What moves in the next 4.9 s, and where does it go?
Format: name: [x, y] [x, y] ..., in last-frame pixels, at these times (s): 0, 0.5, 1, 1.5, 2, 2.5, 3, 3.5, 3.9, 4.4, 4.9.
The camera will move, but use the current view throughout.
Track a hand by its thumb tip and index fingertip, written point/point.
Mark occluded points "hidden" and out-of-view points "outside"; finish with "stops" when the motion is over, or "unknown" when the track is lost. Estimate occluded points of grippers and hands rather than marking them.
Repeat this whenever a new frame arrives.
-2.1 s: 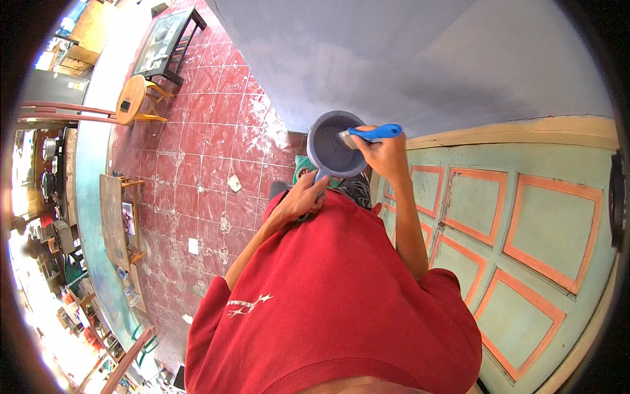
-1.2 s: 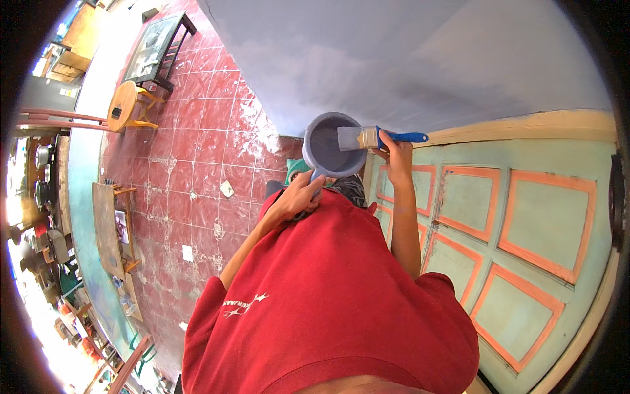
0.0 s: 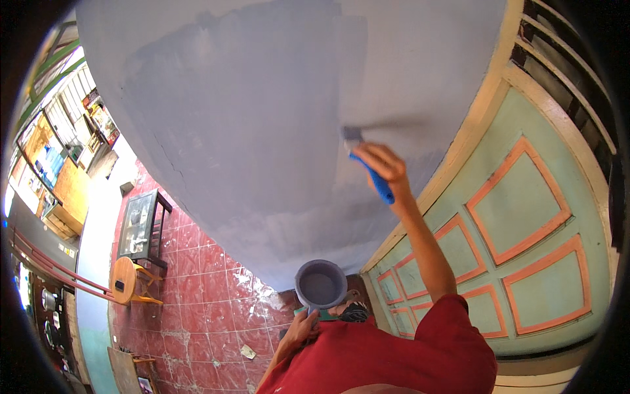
blue-handled paintbrush: [366, 164] [388, 81] [356, 184] [352, 199] [361, 176] [353, 234] [330, 272] [334, 272] [354, 263] [366, 202] [376, 167]
right hand: [365, 161]/[357, 150] [378, 75]/[371, 64] [354, 184]/[347, 171] [351, 198]/[346, 187] [358, 170]/[355, 158] [346, 231]/[347, 222] [321, 280]/[325, 274] [324, 278]/[327, 271] [353, 256]/[351, 254] [358, 199]/[359, 189] [368, 159]/[361, 149]

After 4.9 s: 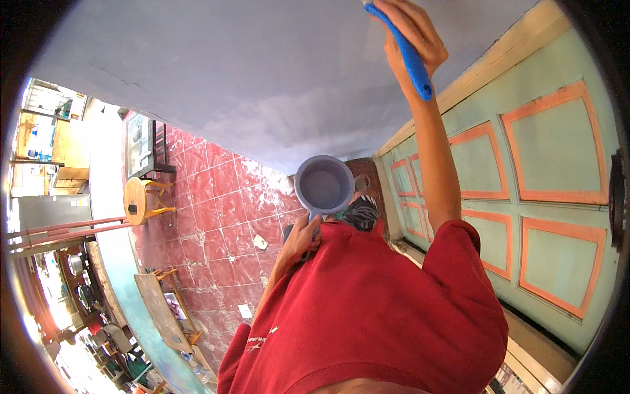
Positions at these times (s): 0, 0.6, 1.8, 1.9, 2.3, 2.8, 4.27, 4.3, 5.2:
blue-handled paintbrush: [398, 37] [371, 50] [372, 42] [368, 76] hidden outside [346, 111] [347, 114] [330, 125]
blue-grey plastic paint scoop: [324, 185] [328, 187] [333, 189] [333, 187] [336, 187] [336, 187] [324, 192] [323, 193] [301, 196]
left hand: [319, 215]/[321, 227] [320, 218]/[322, 227] [327, 217]/[329, 225] [328, 216]/[329, 225] [329, 214]/[330, 224] [329, 213]/[330, 222] [319, 222]/[323, 228] [318, 223]/[323, 229] [302, 226]/[307, 234]
right hand: [385, 26]/[375, 10] [369, 37]/[352, 23] [379, 39]/[364, 21] [373, 78]/[360, 65] unknown

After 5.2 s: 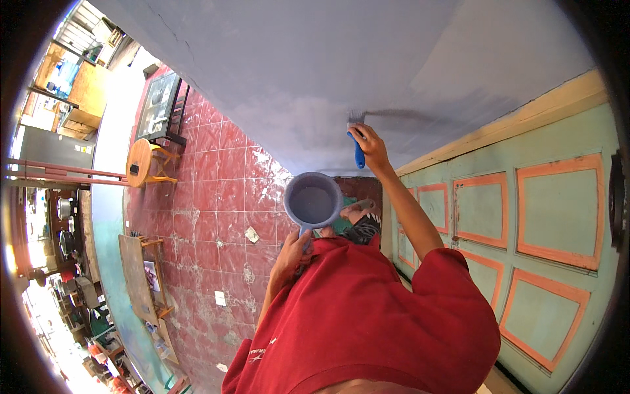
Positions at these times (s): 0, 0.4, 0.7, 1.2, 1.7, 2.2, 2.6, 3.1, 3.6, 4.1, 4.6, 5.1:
blue-handled paintbrush: [356, 139] [363, 120] [345, 149] [341, 131] [339, 106] [302, 120] [284, 132] [247, 111] [351, 147] [411, 242] [442, 224] [434, 164]
blue-grey plastic paint scoop: [313, 201] [280, 206] [275, 210] [273, 212] [275, 214] [271, 218] [269, 214] [270, 218] [282, 204] [331, 188] [370, 190] [384, 175]
left hand: [308, 230]/[311, 238] [282, 233]/[288, 240] [277, 238]/[284, 243] [277, 238]/[284, 243] [280, 240]/[287, 245] [279, 243]/[287, 247] [277, 240]/[285, 244] [278, 243]/[286, 248] [287, 232]/[294, 237] [323, 224]/[322, 228] [349, 221]/[346, 227] [371, 209]/[365, 221]
right hand: [358, 139]/[350, 127] [358, 114]/[351, 100] [349, 147]/[339, 137] [340, 129]/[332, 117] [334, 101]/[322, 86] [304, 116]/[289, 106] [286, 131]/[275, 127] [244, 106]/[230, 98] [339, 151]/[342, 145] [417, 237]/[410, 236] [447, 227]/[444, 219] [429, 163]/[428, 155]

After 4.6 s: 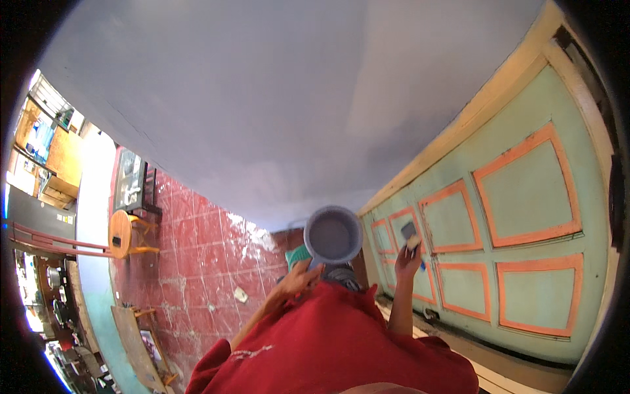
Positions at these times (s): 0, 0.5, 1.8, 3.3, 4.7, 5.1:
blue-handled paintbrush: [414, 245] [383, 197] [351, 206] [424, 23] [408, 55] [363, 142]
blue-grey plastic paint scoop: [333, 234] [340, 219] [344, 215] [314, 207] [312, 221] [313, 224]
left hand: [319, 267]/[318, 273] [335, 252]/[332, 264] [349, 252]/[345, 250] [322, 241]/[317, 246] [316, 255]/[310, 258] [319, 257]/[313, 260]
right hand: [419, 246]/[415, 240] [377, 197]/[377, 190] [343, 211]/[346, 205] [414, 8]/outside [387, 34]/[385, 19] [365, 140]/[357, 128]

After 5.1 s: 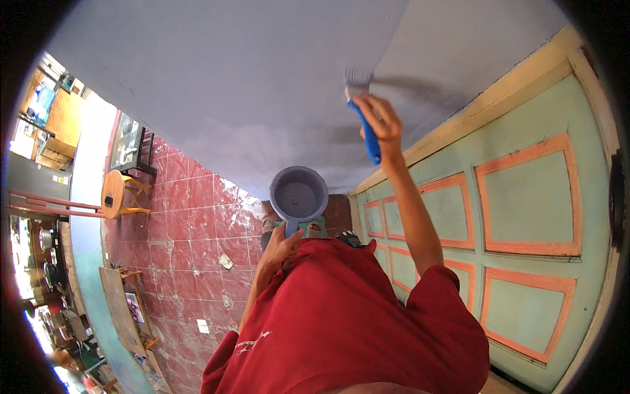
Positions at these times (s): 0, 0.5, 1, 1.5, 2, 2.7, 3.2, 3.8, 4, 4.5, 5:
blue-handled paintbrush: [361, 113] [383, 85] [342, 147] [359, 124] [331, 159] [318, 155] [317, 150] [301, 168] [299, 152] [297, 171] [387, 170]
blue-grey plastic paint scoop: [299, 195] [297, 197] [295, 199] [294, 203] [286, 206] [287, 209] [280, 210] [275, 216] [274, 217] [274, 220] [301, 201]
left hand: [302, 230]/[295, 233] [298, 232]/[293, 238] [297, 235]/[293, 239] [297, 239]/[293, 242] [292, 241]/[288, 244] [294, 243]/[288, 248] [288, 245]/[283, 249] [284, 250]/[278, 254] [284, 250]/[279, 254] [283, 254]/[279, 259] [302, 234]/[298, 241]
right hand: [364, 112]/[357, 97] [383, 74]/[373, 62] [343, 148]/[336, 136] [355, 119]/[353, 105] [334, 159]/[326, 148] [318, 154]/[313, 143] [317, 147]/[309, 132] [307, 168]/[296, 157] [301, 148]/[289, 136] [302, 173]/[291, 162] [378, 170]/[378, 164]

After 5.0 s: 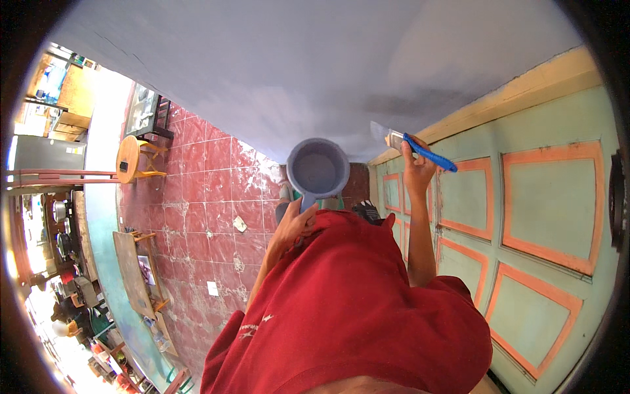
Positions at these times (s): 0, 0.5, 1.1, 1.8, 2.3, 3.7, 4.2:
blue-handled paintbrush: [411, 145] [366, 153] [387, 152] hidden hidden hidden hidden
blue-grey plastic paint scoop: [318, 168] [351, 167] [342, 167] [337, 153] [335, 155] [328, 159] [326, 159]
left hand: [317, 204]/[312, 210] [337, 200]/[334, 211] [328, 203]/[327, 208] [326, 183]/[325, 192] [327, 188]/[330, 196] [320, 192]/[322, 196] [317, 189]/[321, 197]
right hand: [402, 144]/[403, 137] [354, 158]/[358, 152] [383, 147]/[389, 137] unknown

